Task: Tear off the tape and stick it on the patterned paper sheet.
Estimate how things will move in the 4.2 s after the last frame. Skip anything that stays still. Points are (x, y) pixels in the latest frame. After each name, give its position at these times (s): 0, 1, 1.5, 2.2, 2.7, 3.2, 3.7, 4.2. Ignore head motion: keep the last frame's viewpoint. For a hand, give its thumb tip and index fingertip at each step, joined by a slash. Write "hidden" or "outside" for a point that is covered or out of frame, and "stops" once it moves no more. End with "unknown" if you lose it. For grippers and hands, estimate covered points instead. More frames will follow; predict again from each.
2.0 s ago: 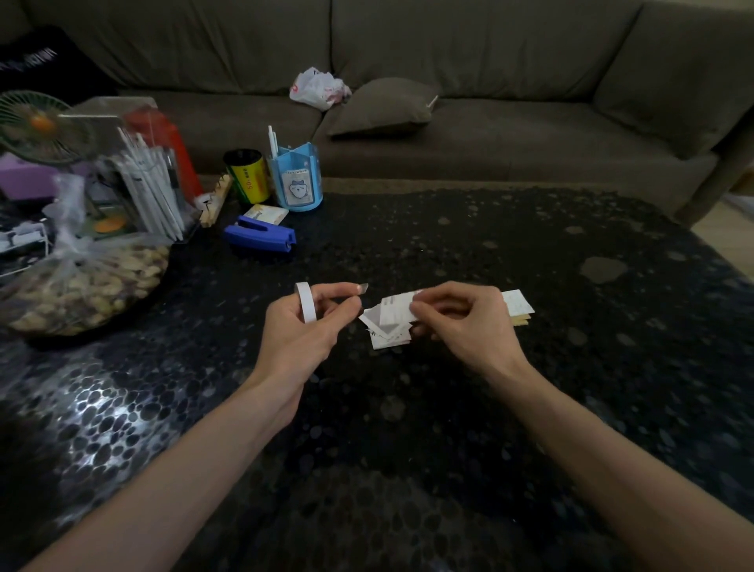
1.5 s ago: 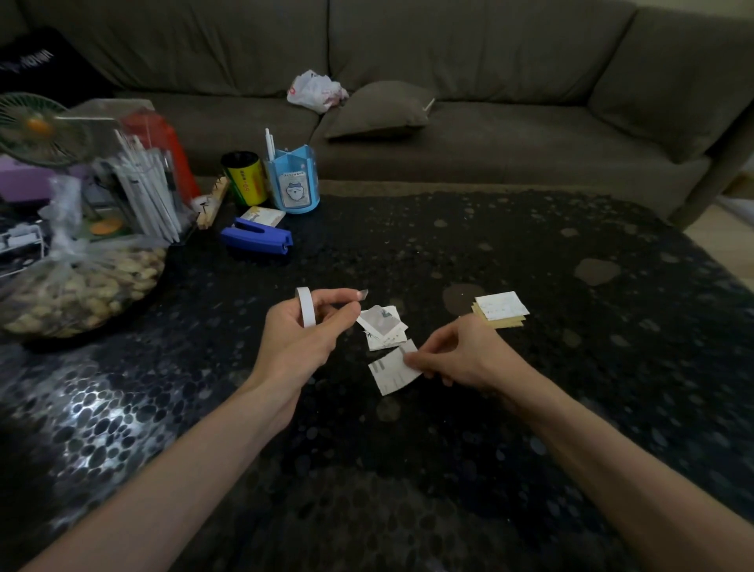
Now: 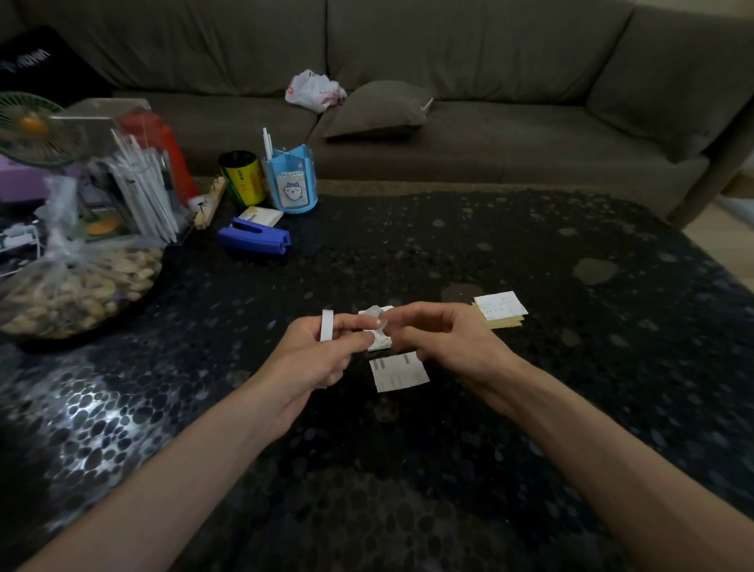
white tape roll: (326, 326) (330, 329) (303, 324) (322, 354) (325, 348) (331, 349) stops
small clear piece of tape: (382, 322) (390, 324) (409, 325) hidden hidden hidden hidden hidden
left hand: (371, 336)/(381, 326) (373, 337)/(387, 328) (352, 340)/(357, 306) (381, 380)/(385, 366) (385, 377)/(383, 368) (387, 375)/(393, 367) (387, 374)/(394, 361) (387, 373)/(395, 358)
right hand: (391, 336)/(380, 324) (394, 321)/(390, 327) (418, 321)/(414, 320) (416, 376)/(395, 366) (408, 364)/(393, 366) (402, 358)/(397, 364) (401, 358)/(401, 359) (393, 361)/(403, 365)

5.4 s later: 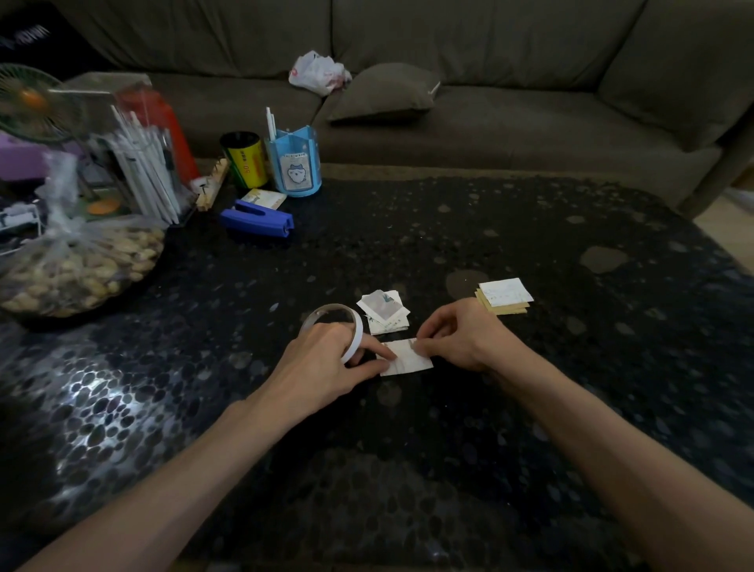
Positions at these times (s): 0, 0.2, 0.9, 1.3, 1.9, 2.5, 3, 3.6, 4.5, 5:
white tape roll: (333, 330) (328, 328) (328, 326) (309, 316) (298, 296) (304, 310) (312, 320) (320, 324) stops
gray patterned paper sheet: (381, 304) (381, 304) (381, 306) (382, 309) (374, 303) (405, 347) (402, 352) stops
left hand: (388, 358)/(395, 350) (389, 360)/(384, 351) (386, 355)/(385, 347) (365, 328)/(364, 320) (357, 299)/(357, 295) (362, 334)/(365, 326) (370, 354)/(370, 339) (376, 358)/(377, 343) (376, 357)/(379, 334) (375, 356)/(379, 336)
right hand: (412, 343)/(417, 340) (401, 339)/(416, 340) (392, 318)/(402, 296) (395, 310)/(403, 298) (385, 301)/(384, 297) (411, 339)/(421, 339) (407, 343)/(419, 339) stops

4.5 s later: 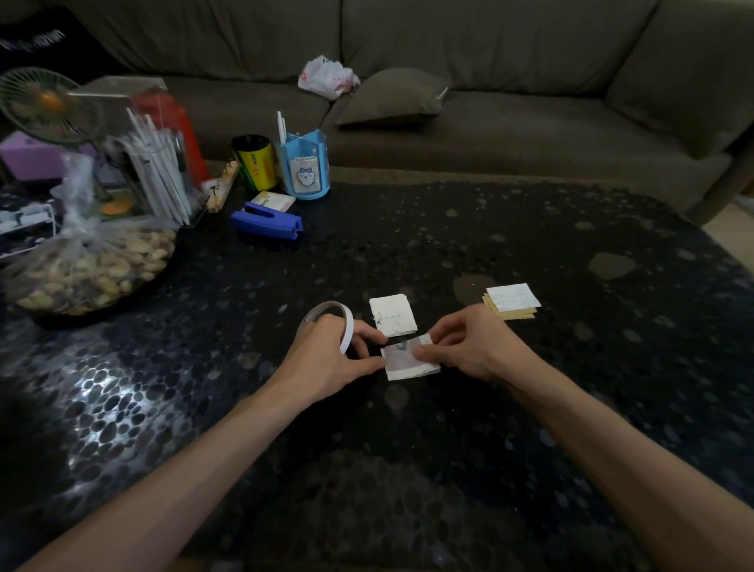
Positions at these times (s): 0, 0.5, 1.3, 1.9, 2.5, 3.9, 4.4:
white tape roll: (329, 326) (328, 326) (330, 327) (331, 327) (333, 328) (337, 320) (336, 305)
gray patterned paper sheet: (409, 356) (409, 358) (409, 360) (409, 361) (409, 360) (400, 339) (399, 318)
left hand: (383, 360)/(386, 337) (383, 359)/(386, 339) (383, 358)/(389, 341) (384, 357)/(390, 342) (392, 357)/(392, 350) (398, 335)/(396, 332) (393, 312)/(397, 310)
right hand: (414, 350)/(423, 343) (414, 351)/(423, 344) (413, 355)/(420, 349) (412, 356)/(419, 348) (396, 359)/(423, 345) (408, 331)/(413, 318) (405, 314)/(399, 312)

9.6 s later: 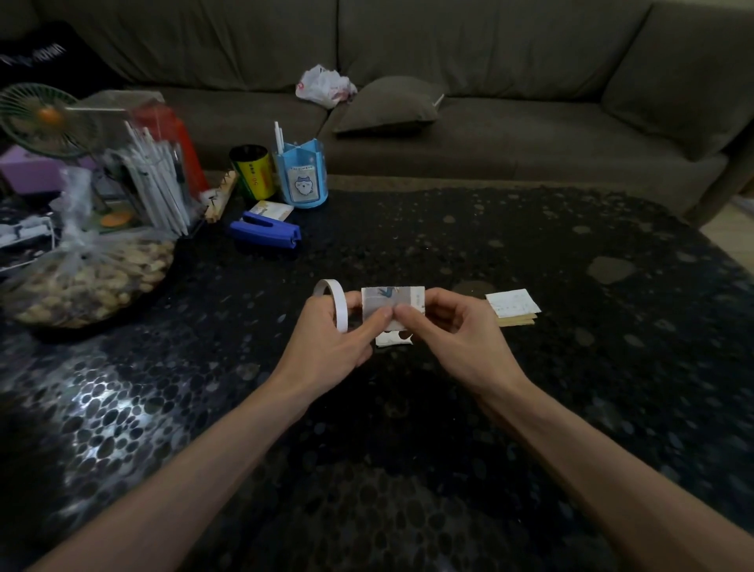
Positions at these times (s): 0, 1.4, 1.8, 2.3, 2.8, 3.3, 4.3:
white tape roll: (332, 304) (327, 304) (334, 308) (329, 306) (328, 307) (338, 304) (374, 296)
gray patterned paper sheet: (394, 305) (392, 312) (397, 317) (393, 315) (392, 317) (497, 296) (510, 312)
right hand: (402, 307)/(397, 300) (402, 308)/(395, 304) (403, 307)/(396, 304) (401, 306)/(394, 305) (410, 307)/(403, 299) (515, 279)/(522, 271) (445, 287)/(438, 272)

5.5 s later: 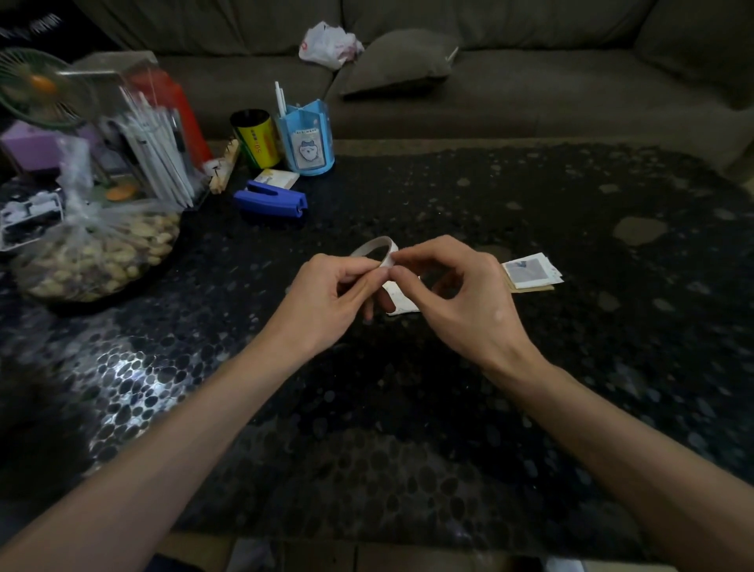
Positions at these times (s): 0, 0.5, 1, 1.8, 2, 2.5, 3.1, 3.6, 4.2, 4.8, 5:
white tape roll: (375, 257) (377, 261) (375, 264) (372, 272) (383, 275) (390, 286) (339, 237) (346, 268) (329, 265) (313, 257) (320, 257)
small white-backed piece of tape: hidden (393, 257) (389, 260) (404, 224) (386, 231) (397, 228) (416, 246) (404, 260) (401, 273) (376, 267) (387, 267)
left hand: (385, 272)/(401, 287) (382, 261)/(399, 272) (378, 265)/(397, 270) (360, 245)/(387, 262) (368, 238)/(395, 264) (370, 234)/(394, 257) (322, 200)/(365, 182) (411, 293)/(364, 202) (398, 272)/(394, 277) (377, 271)/(373, 270) (381, 272)/(379, 269)
right hand: (398, 271)/(395, 254) (408, 259)/(404, 253) (395, 272)/(392, 258) (405, 237)/(405, 222) (397, 268)/(389, 231) (398, 270)/(400, 231) (425, 253)/(410, 251) (414, 275)/(402, 264) (408, 291)/(396, 279) (391, 307)/(377, 261) (394, 299)/(409, 255)

